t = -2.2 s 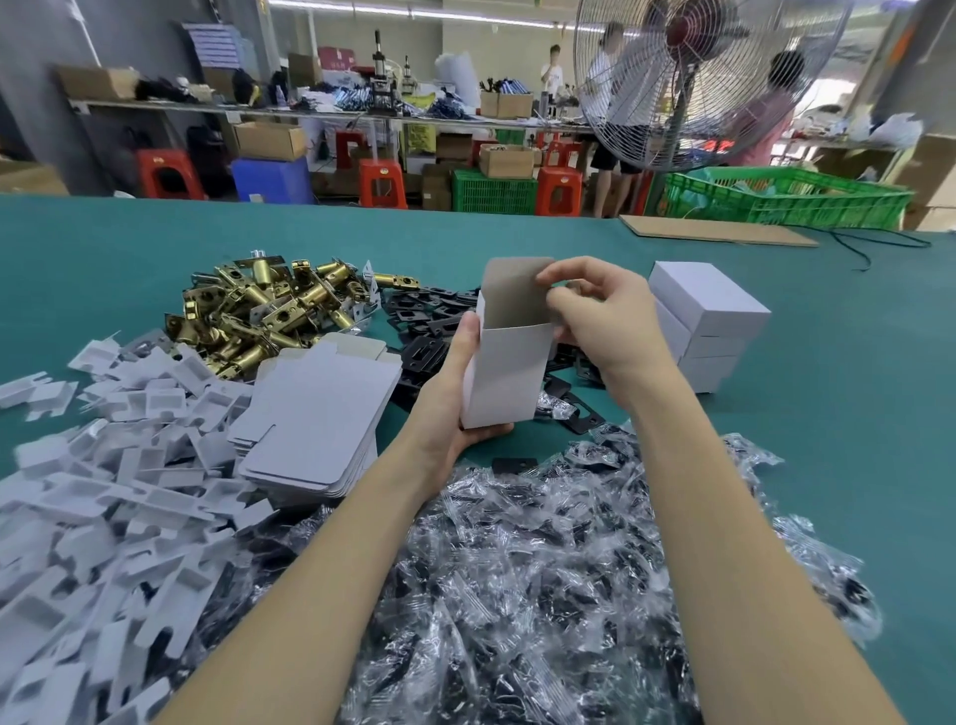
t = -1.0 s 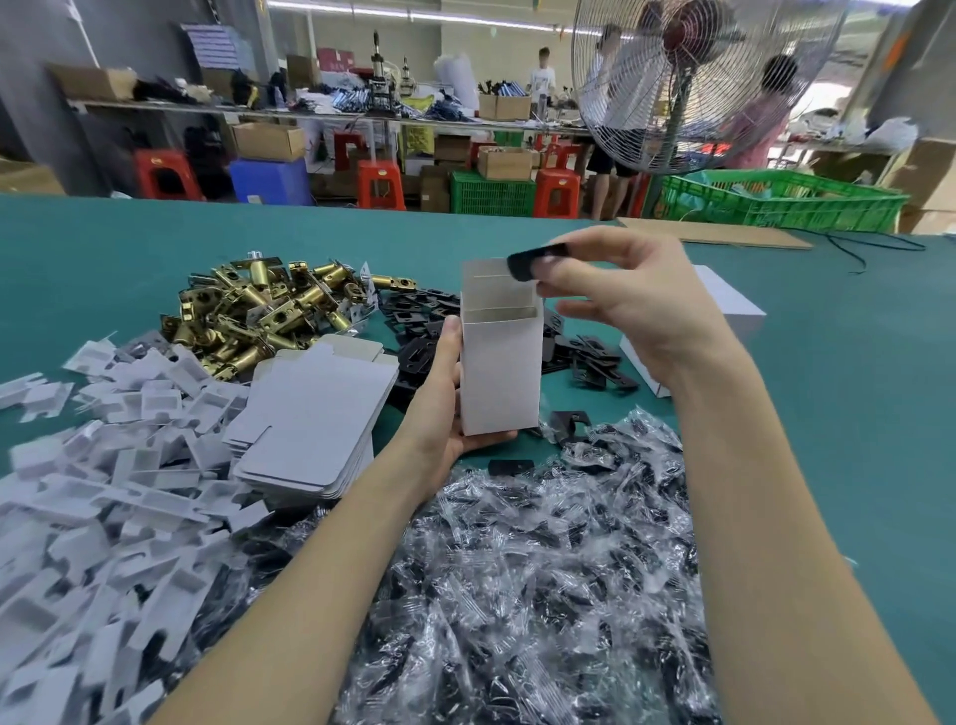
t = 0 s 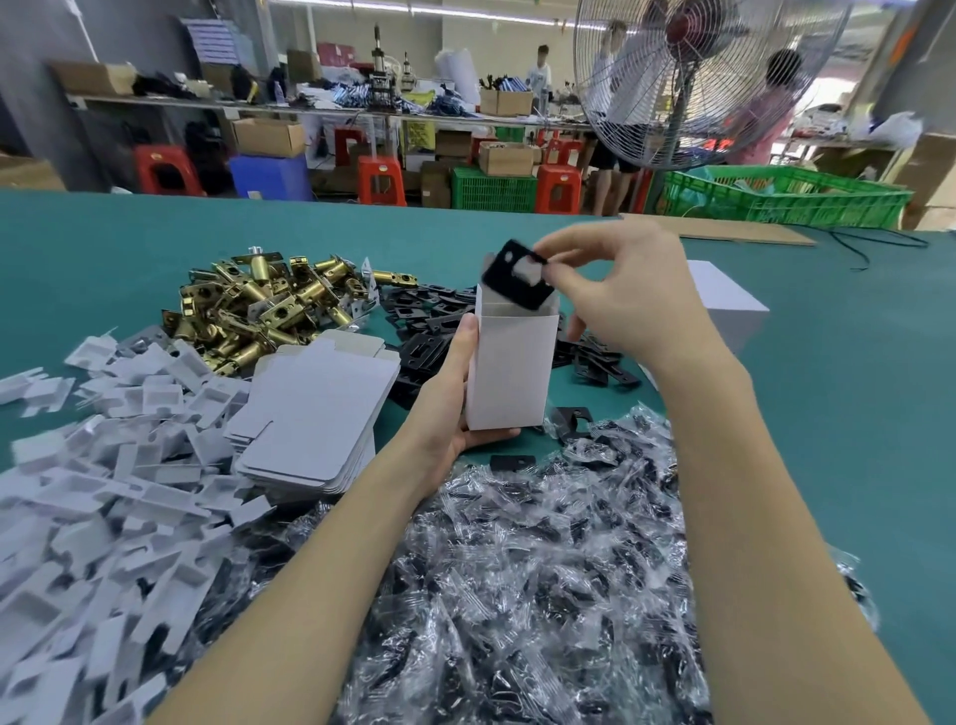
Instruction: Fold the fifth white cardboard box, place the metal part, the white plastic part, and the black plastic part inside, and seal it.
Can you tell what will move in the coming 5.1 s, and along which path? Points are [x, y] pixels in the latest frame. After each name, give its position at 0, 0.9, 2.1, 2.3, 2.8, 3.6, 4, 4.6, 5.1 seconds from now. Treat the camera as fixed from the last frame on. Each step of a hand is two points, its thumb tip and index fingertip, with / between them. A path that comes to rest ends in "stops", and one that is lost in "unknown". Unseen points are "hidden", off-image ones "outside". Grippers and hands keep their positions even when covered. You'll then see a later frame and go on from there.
white cardboard box: [511, 365] [527, 368] [534, 377] [528, 370] [512, 363] [520, 376] [512, 374] stops
black plate with holes: [518, 275] [527, 294] [546, 309] [556, 327] [538, 328] hidden hidden hidden [596, 398]
left hand: [473, 317]/[513, 349] [517, 356]/[526, 382] [547, 410]/[528, 375] [536, 413]/[513, 372] [527, 399]/[504, 354] [531, 415]/[514, 375] [529, 409]/[513, 375] [517, 406]/[501, 375] [538, 414]/[522, 374]
right hand: [557, 262]/[535, 256] [557, 286]/[540, 280] [566, 281]/[539, 287] [577, 296]/[550, 305] [570, 304]/[542, 306] [494, 309]/[518, 341] [542, 350]/[550, 366] [529, 365]/[559, 368] [567, 372]/[512, 394]

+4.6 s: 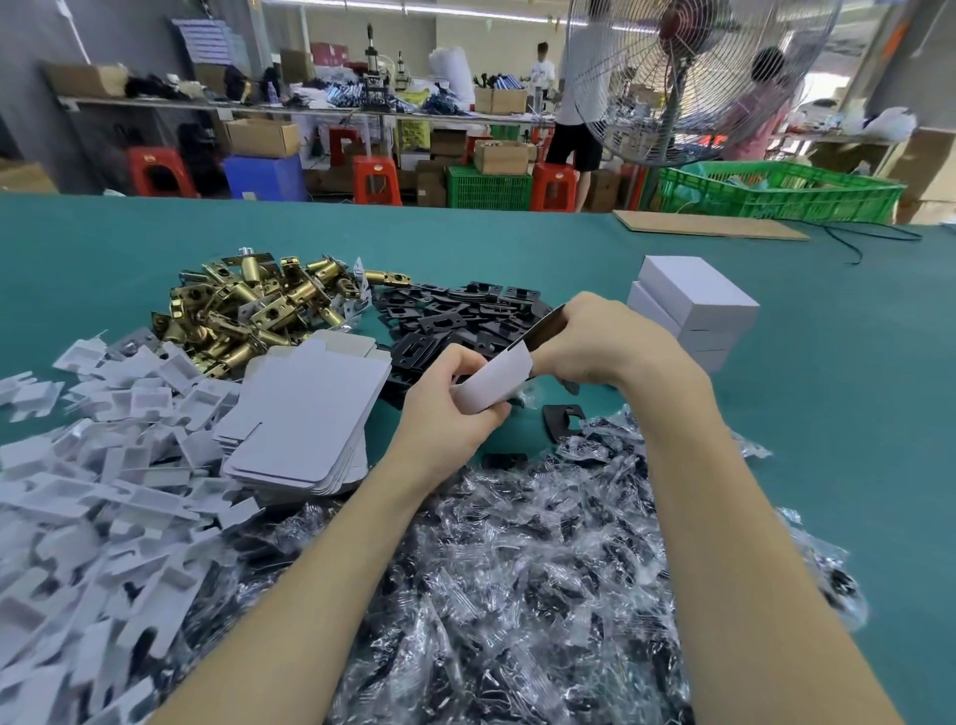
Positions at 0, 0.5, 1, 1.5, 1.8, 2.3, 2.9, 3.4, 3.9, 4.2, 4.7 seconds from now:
white cardboard box: [502, 374] [503, 380] [502, 377] [502, 383] [504, 379] [510, 377] [506, 377] [503, 378] [526, 371] [540, 380] [545, 383]
black plate with holes: hidden [585, 395] [596, 398] [591, 407] [589, 412] [613, 406] [611, 404] [578, 340] [551, 289] [570, 287] [575, 308]
left hand: [508, 404]/[492, 374] [528, 412]/[513, 372] [522, 410]/[513, 372] [521, 415]/[523, 372] [522, 411]/[521, 373] [523, 411]/[524, 371] [526, 408]/[522, 377] [520, 410]/[517, 378] [532, 399]/[530, 366] [539, 410]/[540, 375] [539, 412]/[542, 378]
right hand: [519, 363]/[549, 365] [556, 369]/[501, 392] [534, 369]/[509, 376] [555, 404]/[509, 403] [550, 415]/[544, 411] [556, 400]/[558, 386] [546, 403]/[516, 391] [533, 400]/[517, 378] [564, 293]/[545, 295] [585, 277]/[567, 287] [573, 291]/[566, 286]

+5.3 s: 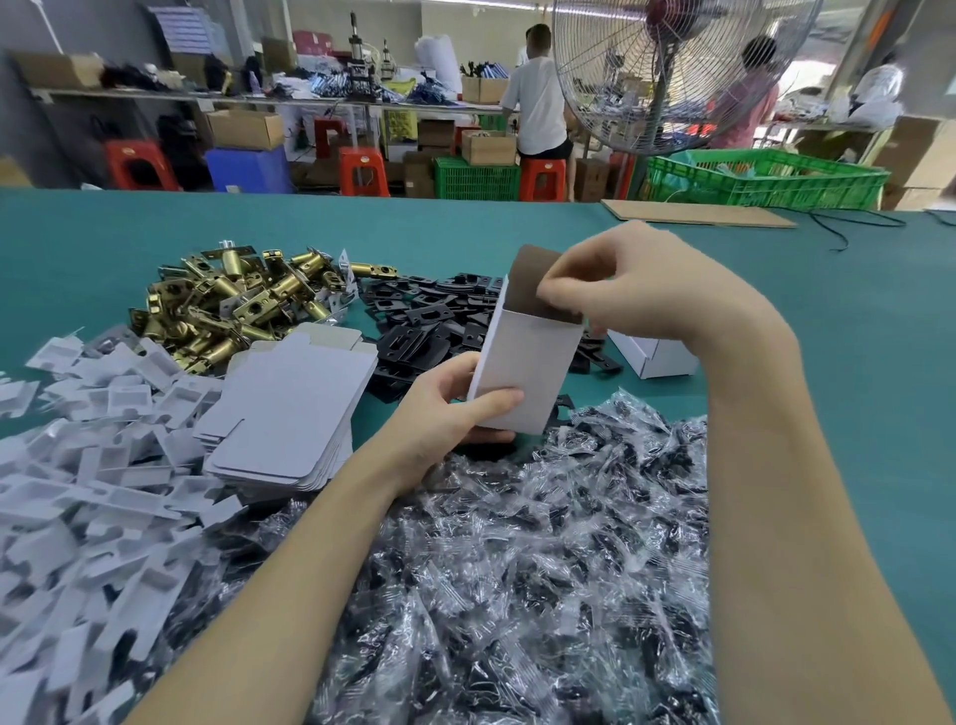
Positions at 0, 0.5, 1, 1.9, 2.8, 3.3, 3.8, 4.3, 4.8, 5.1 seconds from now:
white cardboard box: [526, 363] [487, 345] [493, 348] [492, 349] [497, 358] [491, 376] [490, 379] [488, 382] [488, 374] [492, 381]
small clear bag of screws: hidden [578, 442] [546, 250] hidden hidden hidden hidden hidden hidden hidden
left hand: [517, 395]/[518, 366] [494, 375]/[483, 352] [497, 382]/[486, 355] [496, 384]/[488, 353] [481, 317]/[458, 278] [458, 308]/[459, 272] [475, 303]/[479, 301] [465, 316]/[481, 297] [474, 310]/[485, 300] [478, 314]/[488, 308]
right hand: [543, 278]/[536, 300] [558, 451]/[553, 437] [549, 250]/[557, 231] [498, 255]/[494, 297] [513, 312]/[496, 350] [504, 316]/[480, 359] [503, 309]/[468, 363] [487, 348]/[464, 362] [491, 328]/[464, 347] [494, 350]/[473, 349]

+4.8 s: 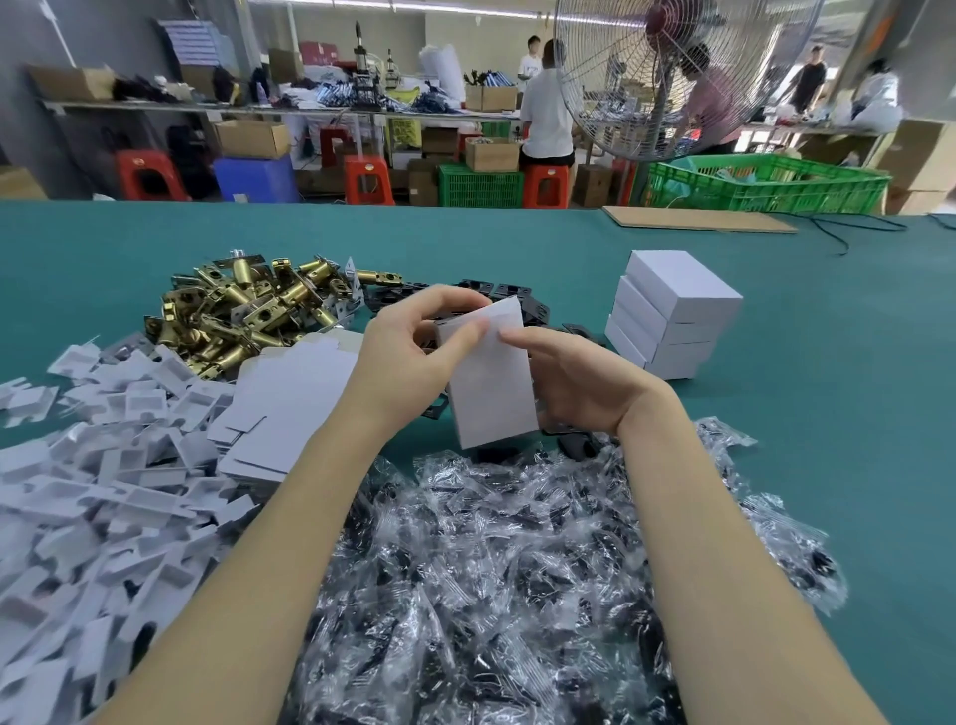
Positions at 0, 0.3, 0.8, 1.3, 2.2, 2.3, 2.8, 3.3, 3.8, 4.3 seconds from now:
white cardboard box: [491, 378] [496, 385] [502, 387] [503, 385] [524, 402] [523, 402] [501, 381] [498, 379] [500, 378] [504, 384]
left hand: [478, 317]/[488, 307] [481, 320]/[492, 314] [493, 317]/[500, 319] [495, 318]/[504, 320] [530, 338]/[529, 364] [528, 337]/[524, 366] [492, 301]/[495, 334] [483, 274]/[477, 336] [487, 314]/[502, 306] [500, 333]/[521, 311]
right hand: [495, 334]/[468, 352] [498, 355]/[477, 354] [508, 389]/[485, 359] [508, 388]/[498, 365] [535, 466]/[511, 420] [535, 465]/[515, 420] [503, 364]/[492, 346] [531, 373]/[479, 367] [530, 330]/[531, 324] [534, 331]/[517, 315]

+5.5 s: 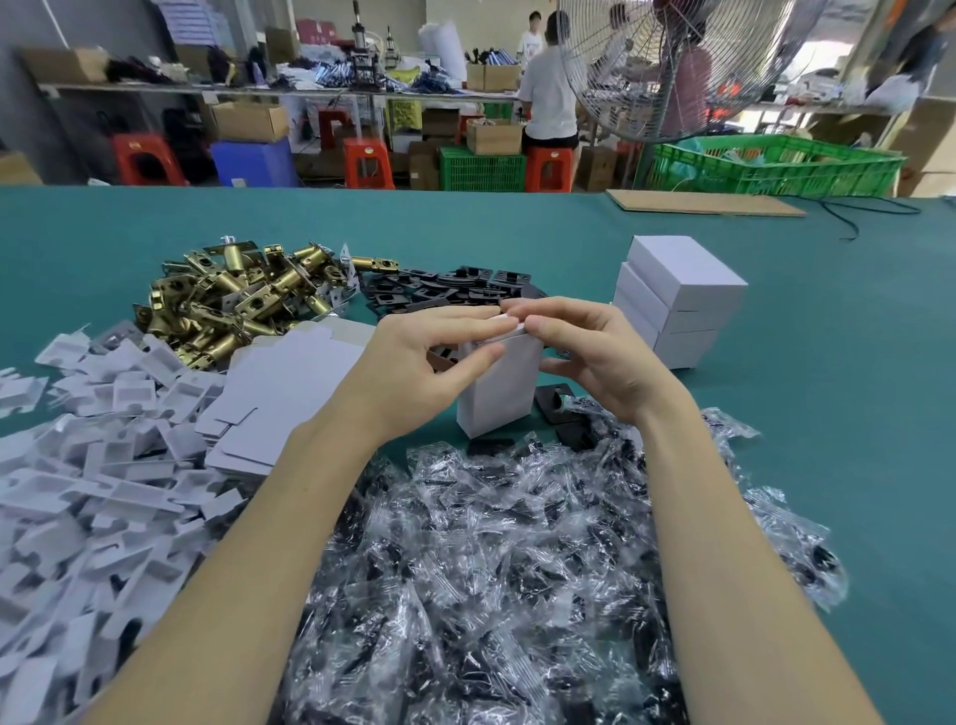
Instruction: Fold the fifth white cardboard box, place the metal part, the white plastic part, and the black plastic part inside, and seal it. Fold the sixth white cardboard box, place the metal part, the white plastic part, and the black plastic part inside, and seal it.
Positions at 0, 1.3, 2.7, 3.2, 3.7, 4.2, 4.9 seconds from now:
white cardboard box: [500, 383] [521, 283] [692, 243] stops
white cardboard box: [288, 392] [288, 392] [288, 392] [288, 392] [314, 366] [487, 323] [471, 310]
left hand: [493, 346]/[511, 312] [441, 307]/[450, 307] [471, 356]/[479, 361] [444, 366]/[464, 361] [439, 364]/[450, 347] [502, 305]/[425, 273] [528, 362]/[447, 278]
right hand: [522, 320]/[508, 310] [539, 312]/[561, 287] [627, 217]/[651, 201] [456, 312]/[426, 313] [387, 314]/[366, 307] [541, 290]/[534, 251] [482, 283]/[482, 269]

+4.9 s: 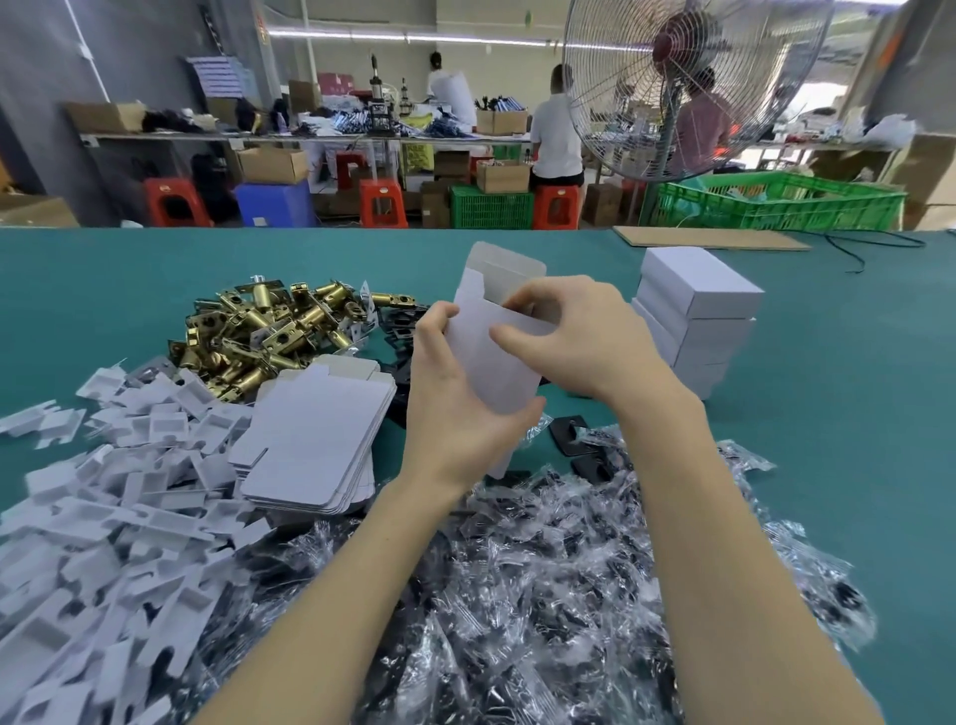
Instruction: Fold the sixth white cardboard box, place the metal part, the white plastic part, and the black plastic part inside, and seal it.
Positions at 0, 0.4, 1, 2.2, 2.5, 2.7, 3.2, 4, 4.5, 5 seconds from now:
white cardboard box: [494, 348] [499, 337] [494, 360] [492, 375] [489, 380] [492, 381] [525, 368] [534, 371] [533, 374] [541, 418]
left hand: [544, 396]/[467, 316] [534, 371]/[460, 304] [490, 338]/[452, 295] [457, 308]/[446, 252] [450, 317]/[460, 304] [476, 295]/[461, 313] [459, 305]/[473, 284] [469, 314]/[478, 288] [467, 308]/[476, 287] [489, 333]/[501, 314]
right hand: [500, 320]/[499, 307] [497, 311]/[505, 252] [511, 335]/[520, 254] [509, 356]/[517, 315] [509, 358]/[510, 310] [509, 357]/[510, 307] [521, 312]/[510, 269] [525, 305]/[509, 275] [526, 304]/[509, 274] [516, 322]/[492, 291]

